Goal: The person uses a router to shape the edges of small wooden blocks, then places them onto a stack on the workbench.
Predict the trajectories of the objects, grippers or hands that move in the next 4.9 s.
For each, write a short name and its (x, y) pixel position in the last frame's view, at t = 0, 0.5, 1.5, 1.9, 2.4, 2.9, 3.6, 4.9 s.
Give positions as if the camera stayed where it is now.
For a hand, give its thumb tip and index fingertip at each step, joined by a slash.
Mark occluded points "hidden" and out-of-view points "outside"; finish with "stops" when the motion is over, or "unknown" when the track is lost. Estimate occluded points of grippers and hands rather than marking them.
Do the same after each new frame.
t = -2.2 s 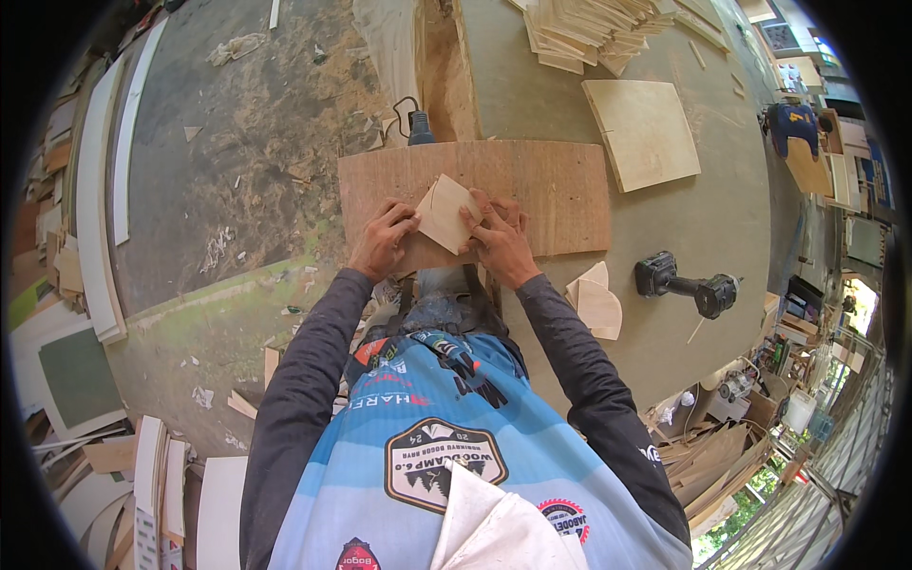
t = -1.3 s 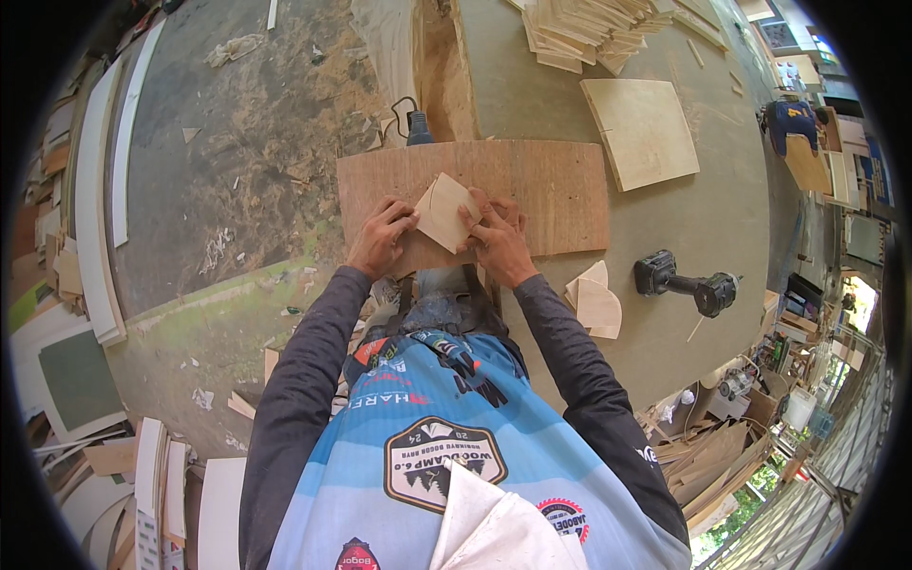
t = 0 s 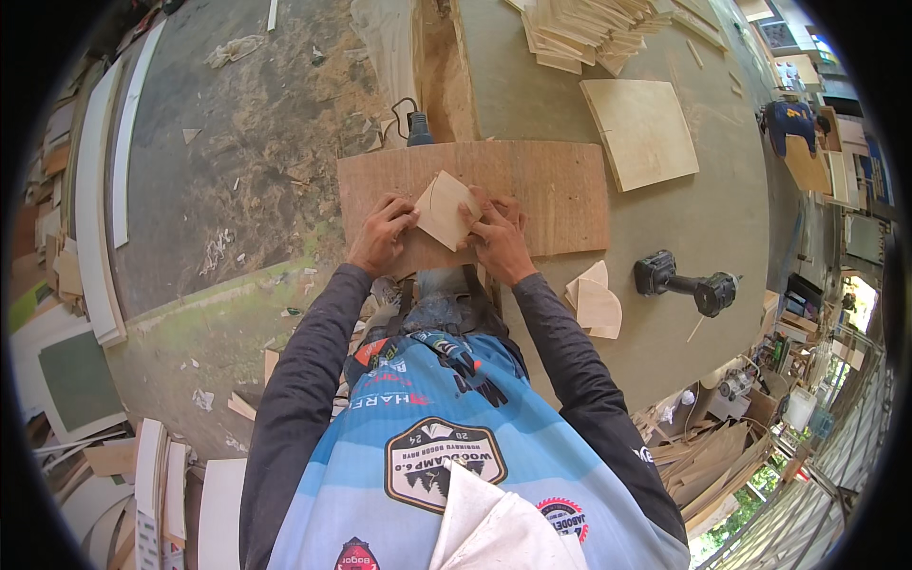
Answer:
left hand: (405, 228)/(417, 214) (405, 225)/(417, 212) (401, 222)/(416, 209) (400, 224)/(416, 208) (399, 222)/(417, 206) (400, 221)/(416, 206) (402, 217)/(416, 203) (403, 206)/(416, 197)

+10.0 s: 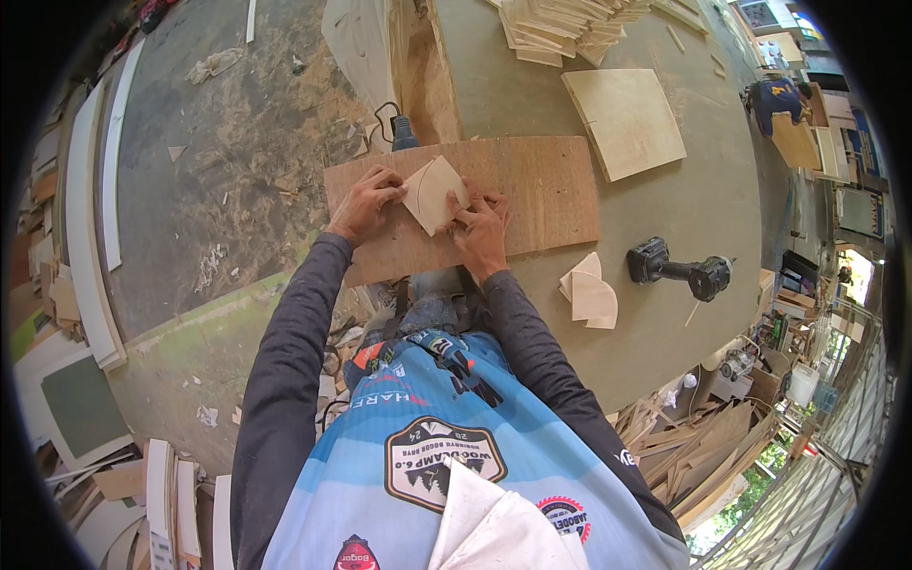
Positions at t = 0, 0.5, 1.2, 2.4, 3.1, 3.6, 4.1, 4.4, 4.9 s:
left hand: (388, 201)/(406, 190) (390, 198)/(406, 188) (393, 193)/(407, 186) (394, 191)/(407, 184) (392, 190)/(409, 182) (394, 187)/(411, 179) (398, 183)/(411, 178) stops
right hand: (441, 230)/(443, 198) (443, 230)/(444, 198) (446, 230)/(445, 199) (441, 229)/(445, 200) (451, 220)/(445, 200) stops

